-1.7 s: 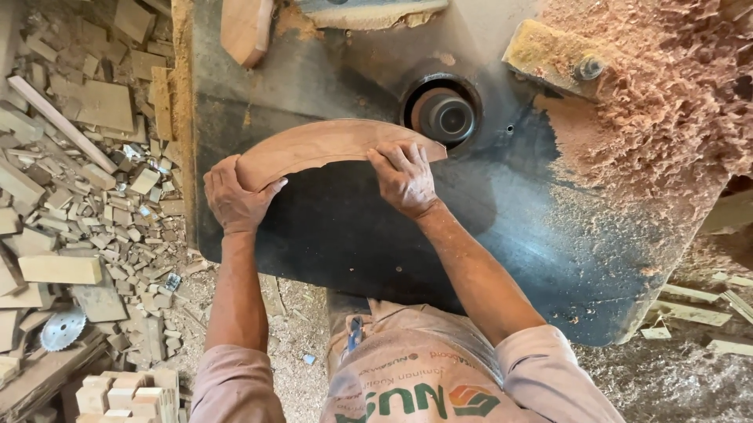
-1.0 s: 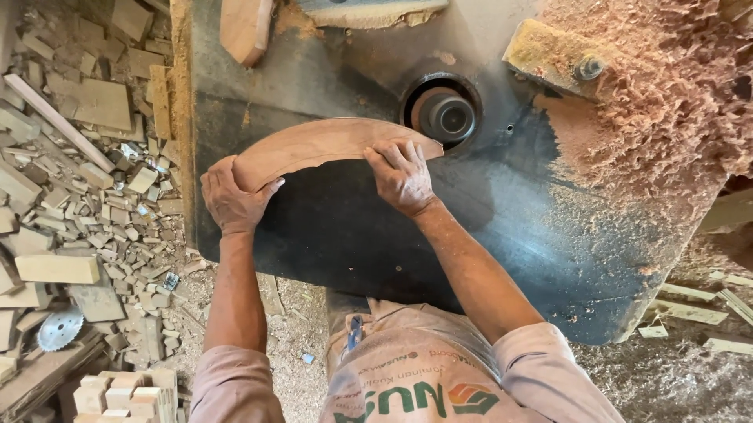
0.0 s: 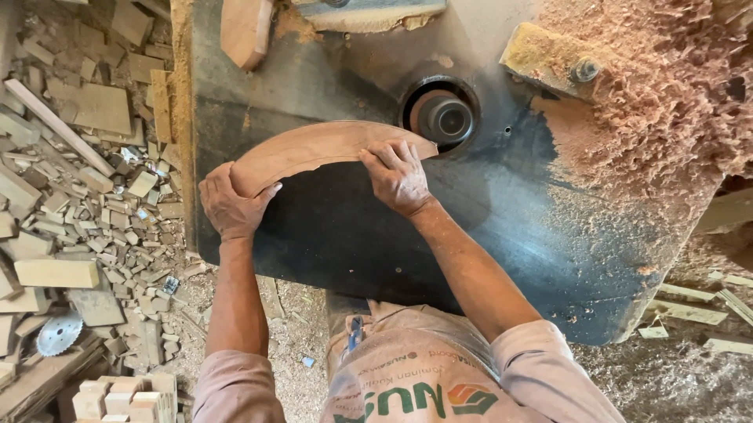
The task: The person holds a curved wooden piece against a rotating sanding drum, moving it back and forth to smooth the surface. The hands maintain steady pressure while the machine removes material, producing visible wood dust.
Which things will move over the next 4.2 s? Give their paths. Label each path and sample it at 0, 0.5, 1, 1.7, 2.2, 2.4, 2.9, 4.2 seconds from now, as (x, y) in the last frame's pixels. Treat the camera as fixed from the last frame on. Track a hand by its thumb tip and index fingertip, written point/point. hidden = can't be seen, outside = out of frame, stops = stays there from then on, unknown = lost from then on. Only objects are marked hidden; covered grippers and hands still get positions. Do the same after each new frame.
curved wooden piece: (329, 142) (328, 143) (326, 144) (322, 145) (304, 161) (308, 203) (387, 265) (464, 345)
left hand: (280, 186)/(232, 166) (280, 188)/(231, 168) (279, 188)/(229, 170) (277, 190)/(226, 172) (270, 215)/(220, 206) (270, 249)/(223, 237) (313, 272)/(292, 255) (449, 362)/(481, 365)
right hand: (370, 157)/(362, 157) (367, 158)/(361, 157) (365, 157)/(360, 157) (360, 156)/(356, 156) (340, 167)/(335, 167) (348, 218)/(344, 219) (478, 306)/(480, 295) (438, 350)/(457, 341)

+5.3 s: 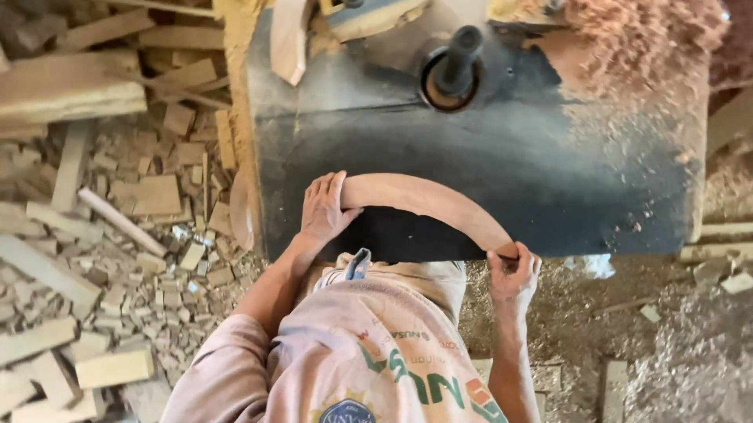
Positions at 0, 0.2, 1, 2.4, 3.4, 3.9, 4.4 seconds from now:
curved wooden piece: (428, 197) (425, 194) (421, 180) (457, 103) (454, 99) (449, 102) (463, 105)
left hand: (358, 212)/(344, 173) (356, 197)/(348, 156) (364, 185)/(356, 144) (403, 119)/(385, 79) (399, 117)/(381, 75) (394, 121)/(375, 81) (406, 123)/(391, 81)
right hand: (490, 254)/(519, 244) (474, 261)/(504, 251) (458, 247)/(479, 235) (499, 143)/(506, 137) (497, 136)/(501, 130) (493, 139)/(496, 131) (505, 144)/(510, 139)

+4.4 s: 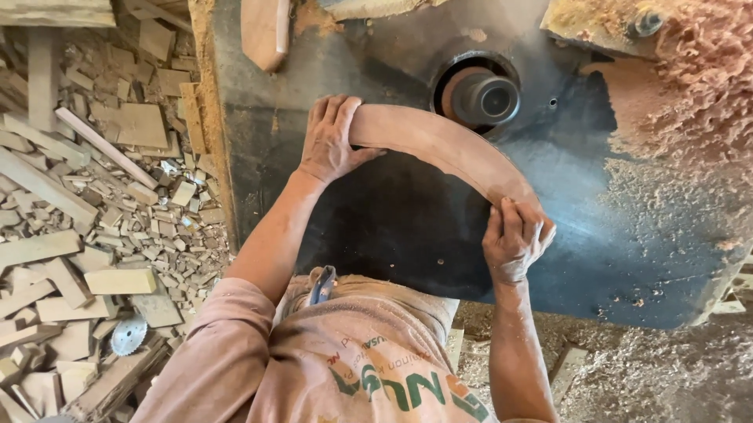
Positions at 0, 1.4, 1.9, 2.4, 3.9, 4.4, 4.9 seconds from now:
curved wooden piece: (452, 146) (448, 142) stops
left hand: (380, 155)/(360, 104) (376, 149)/(355, 99) (375, 150)/(350, 99) (366, 149)/(343, 99) (377, 151)/(351, 100) (372, 149)/(347, 100) (368, 148)/(343, 99)
right hand: (496, 206)/(504, 202) (496, 198)/(500, 193) (492, 196)/(497, 191) (488, 193)/(492, 188) (494, 195)/(500, 190) (492, 193)/(497, 188) (490, 190)/(494, 185)

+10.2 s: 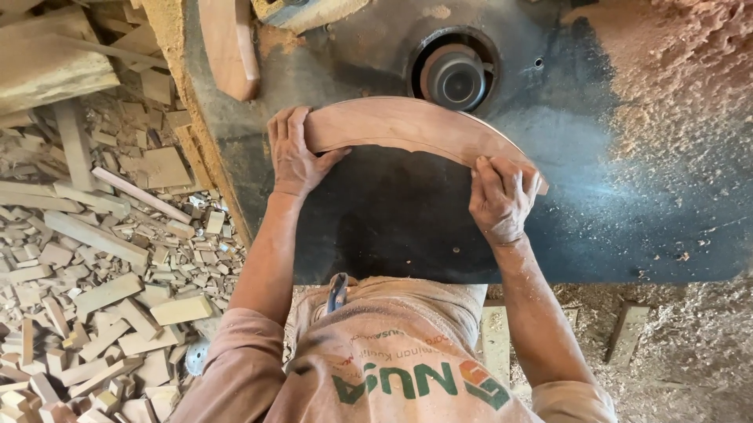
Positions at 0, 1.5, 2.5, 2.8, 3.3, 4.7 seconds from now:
curved wooden piece: (422, 126) (414, 124) (405, 122) (400, 121) (390, 127) (458, 175)
left hand: (349, 153)/(309, 112) (340, 154)/(299, 115) (331, 152)/(288, 117) (328, 154)/(285, 118) (321, 159)/(276, 125) (382, 188)/(348, 155)
right hand: (478, 167)/(479, 161) (469, 161)/(468, 155) (459, 156)/(457, 151) (456, 153)/(453, 149) (447, 159)/(443, 153) (461, 180)/(495, 158)

